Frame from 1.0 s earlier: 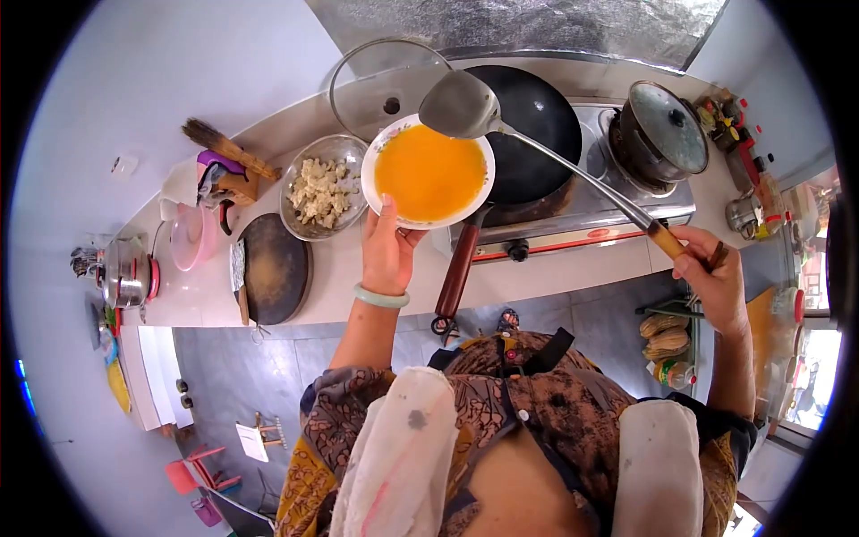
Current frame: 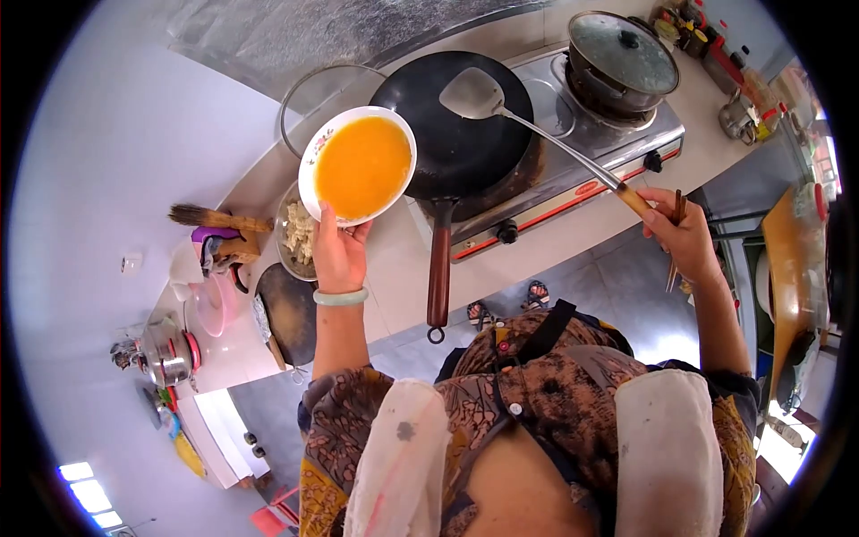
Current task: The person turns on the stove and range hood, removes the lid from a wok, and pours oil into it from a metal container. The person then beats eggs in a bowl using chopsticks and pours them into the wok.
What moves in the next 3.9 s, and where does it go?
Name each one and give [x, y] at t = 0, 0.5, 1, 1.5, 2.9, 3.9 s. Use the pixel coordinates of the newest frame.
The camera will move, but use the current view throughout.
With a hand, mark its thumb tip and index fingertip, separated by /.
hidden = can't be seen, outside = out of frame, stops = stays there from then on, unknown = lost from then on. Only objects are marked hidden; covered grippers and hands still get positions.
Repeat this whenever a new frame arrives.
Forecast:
white ceramic bowl with floral pattern: [358, 165] [372, 139] [374, 124] [376, 121] [375, 106] [414, 83]
metal spatula with wooden handle: [557, 142] [567, 143] [570, 144] [573, 143] [584, 147] [594, 134]
pair of brown chopsticks: [675, 239] [682, 236] [686, 234] [688, 234] [691, 225] [706, 223]
left hand: [323, 203]/[333, 189] [334, 170]/[346, 161] [338, 150]/[348, 145] [341, 144]/[350, 141] [336, 104]/[325, 101] [374, 81]/[370, 57]
right hand: [648, 213]/[640, 195] [655, 215]/[646, 196] [657, 216]/[649, 196] [659, 214]/[653, 195] [668, 222]/[666, 199] [672, 217]/[677, 191]

